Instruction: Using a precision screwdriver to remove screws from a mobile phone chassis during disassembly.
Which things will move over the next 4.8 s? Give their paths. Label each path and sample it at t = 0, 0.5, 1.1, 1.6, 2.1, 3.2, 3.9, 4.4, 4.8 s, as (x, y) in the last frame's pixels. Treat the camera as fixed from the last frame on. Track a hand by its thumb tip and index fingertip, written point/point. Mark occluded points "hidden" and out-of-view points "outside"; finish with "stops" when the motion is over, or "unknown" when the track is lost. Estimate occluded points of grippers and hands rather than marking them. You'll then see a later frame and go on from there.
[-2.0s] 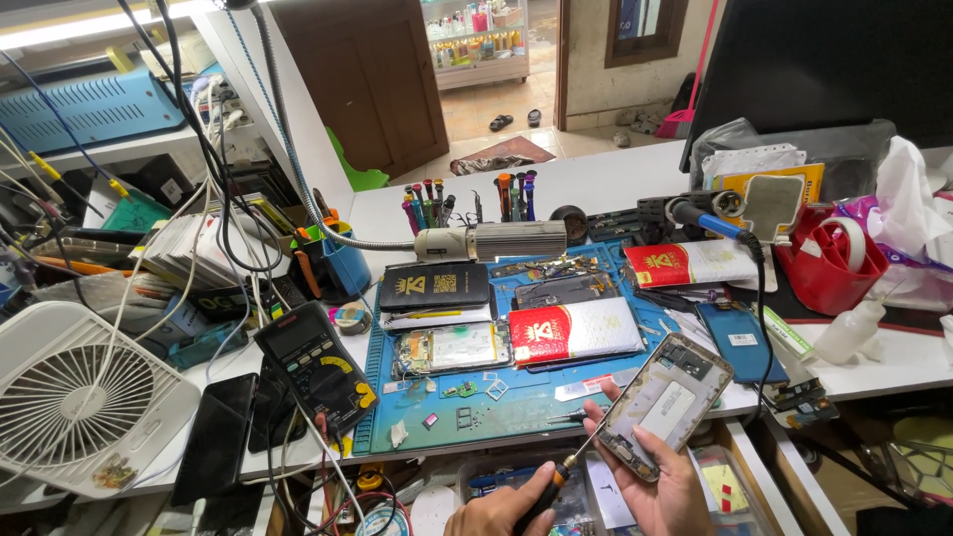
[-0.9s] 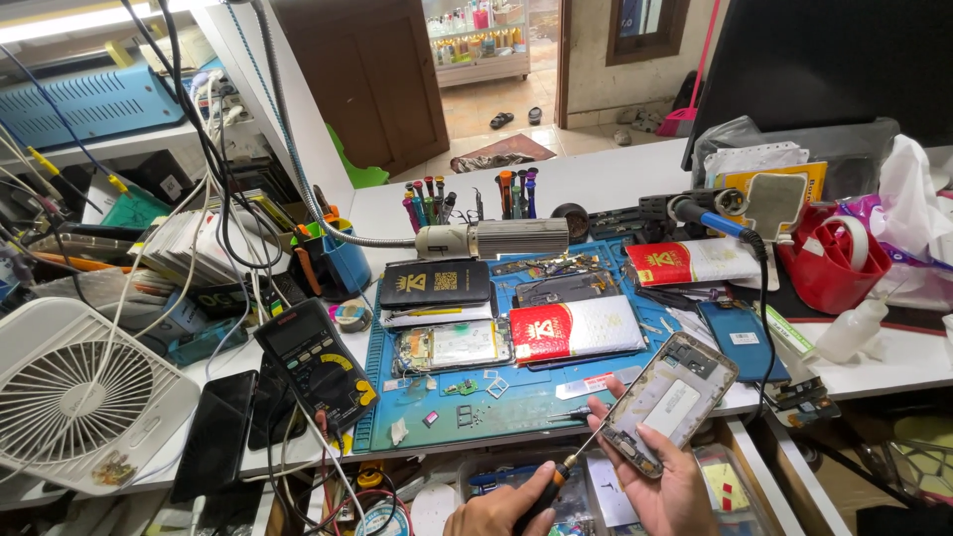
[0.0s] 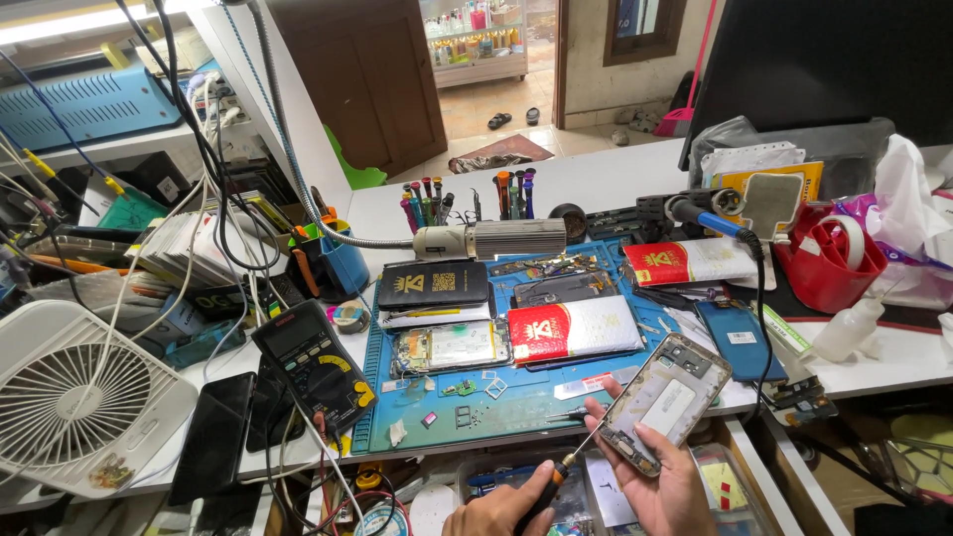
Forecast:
opened gold phone chassis: (664, 405) (670, 403) (669, 405) (675, 402) (673, 403) (657, 406) (648, 407) stops
orange and black precision screwdriver: (557, 478) (550, 476) (542, 469) (563, 487) (561, 485) (555, 477) (548, 471) (551, 476) (541, 462)
left hand: (551, 509)/(548, 453) (544, 508)/(542, 453) (535, 500)/(534, 448) (552, 518)/(556, 464) (548, 516)/(553, 462) (547, 509)/(549, 454) (544, 503)/(542, 450) (547, 508)/(546, 454) (536, 495)/(532, 442)
right hand: (639, 429)/(655, 377) (644, 428)/(664, 377) (639, 430)/(652, 372) (647, 427)/(663, 372) (646, 428)/(670, 371) (633, 431)/(636, 377) (622, 435)/(621, 384) stops

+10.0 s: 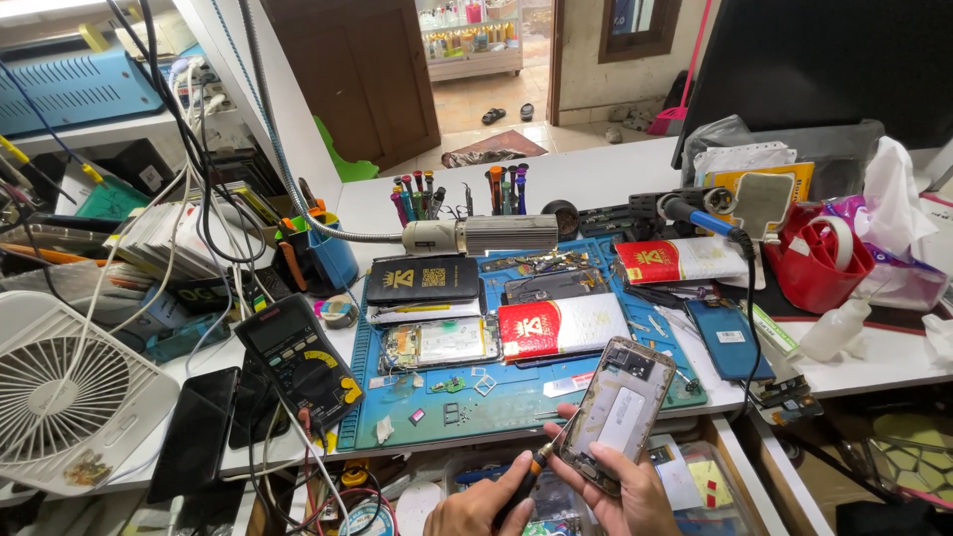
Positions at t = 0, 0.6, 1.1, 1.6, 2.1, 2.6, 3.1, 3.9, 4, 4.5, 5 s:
opened gold phone chassis: (618, 414) (623, 412) (617, 415) (616, 415) (587, 431) (614, 418) stops
orange and black precision screwdriver: (535, 466) (538, 467) (537, 468) (532, 464) (488, 452) (512, 457) (522, 479) (516, 474) stops
left hand: (530, 497)/(526, 444) (529, 506)/(529, 446) (528, 506)/(525, 444) (526, 501)/(521, 440) (527, 473)/(509, 462) (514, 476)/(512, 456) (519, 503)/(518, 464) (514, 496)/(514, 460) stops
right hand: (593, 443)/(595, 392) (600, 443)/(598, 391) (597, 447)/(586, 400) (596, 448)/(585, 399) (579, 447)/(567, 408) (592, 454)/(601, 405) (594, 454)/(602, 395) stops

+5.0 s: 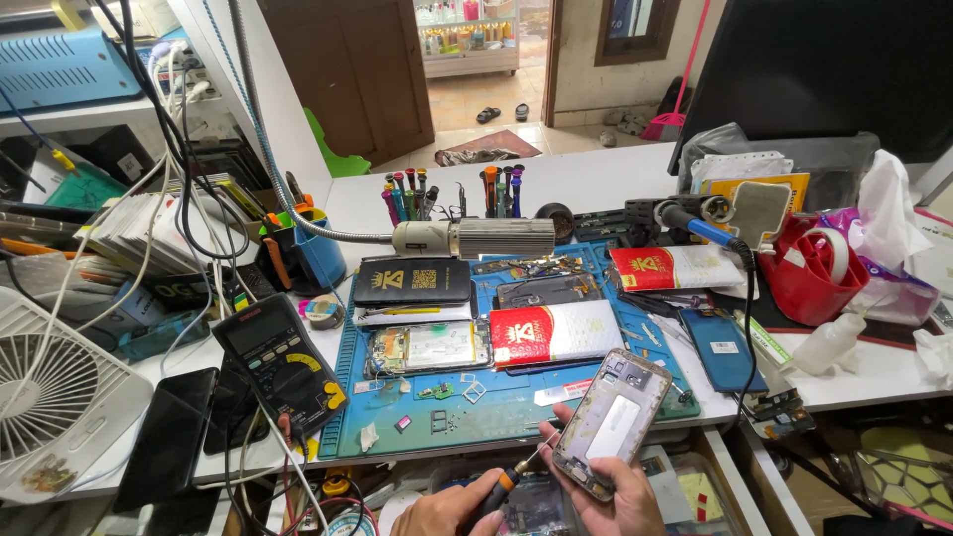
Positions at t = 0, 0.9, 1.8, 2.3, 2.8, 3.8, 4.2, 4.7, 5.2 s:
opened gold phone chassis: (612, 423) (619, 422) (620, 422) (607, 429) (602, 430) (571, 440) (559, 446) stops
orange and black precision screwdriver: (506, 482) (512, 487) (512, 488) (505, 478) (509, 481) (500, 464) (493, 460) (503, 464) (506, 463)
left hand: (502, 508)/(502, 464) (509, 514)/(511, 473) (514, 513)/(511, 475) (501, 506)/(501, 462) (507, 507)/(507, 465) (500, 491)/(494, 446) (494, 487)/(486, 442) (505, 492)/(499, 445) (510, 490)/(497, 448)
right hand: (588, 464)/(599, 401) (594, 463)/(605, 399) (592, 466)/(607, 399) (577, 474)/(591, 409) (583, 467)/(589, 406) (558, 481)/(559, 420) (546, 493)/(532, 438) stops

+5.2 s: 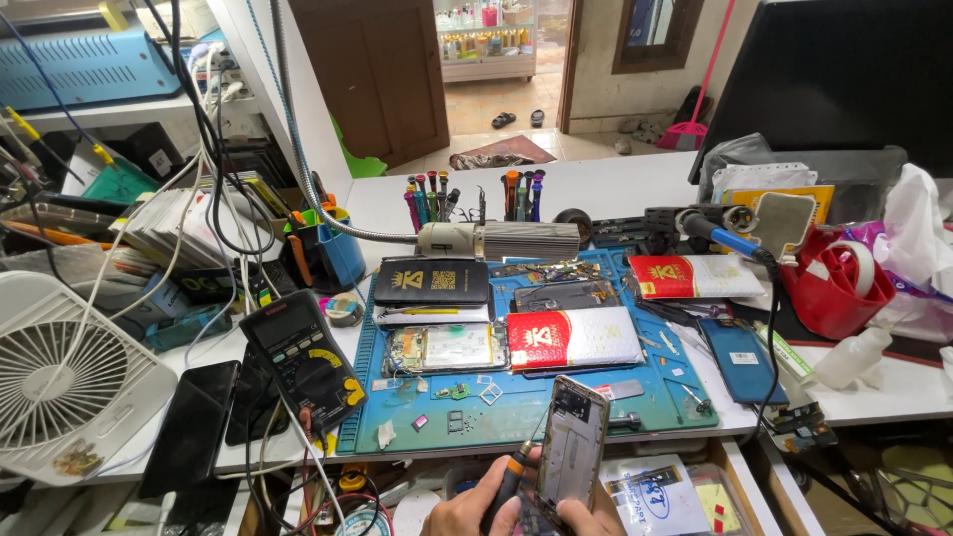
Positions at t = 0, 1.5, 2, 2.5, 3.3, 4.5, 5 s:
opened gold phone chassis: (572, 451) (561, 460) (558, 461) (629, 431) (590, 453) stops
orange and black precision screwdriver: (515, 466) (526, 496) (496, 480) (491, 474) (485, 471) hidden hidden
left hand: (519, 493)/(506, 451) (532, 519)/(521, 478) (509, 492)/(499, 456) (504, 480)/(497, 473) (495, 479)/(490, 471) unknown
right hand: (557, 502)/(545, 442) (547, 503)/(530, 473) (581, 462)/(524, 485) (632, 442)/(608, 404) (606, 453)/(564, 428) (591, 466)/(560, 441) (585, 460)/(562, 432)

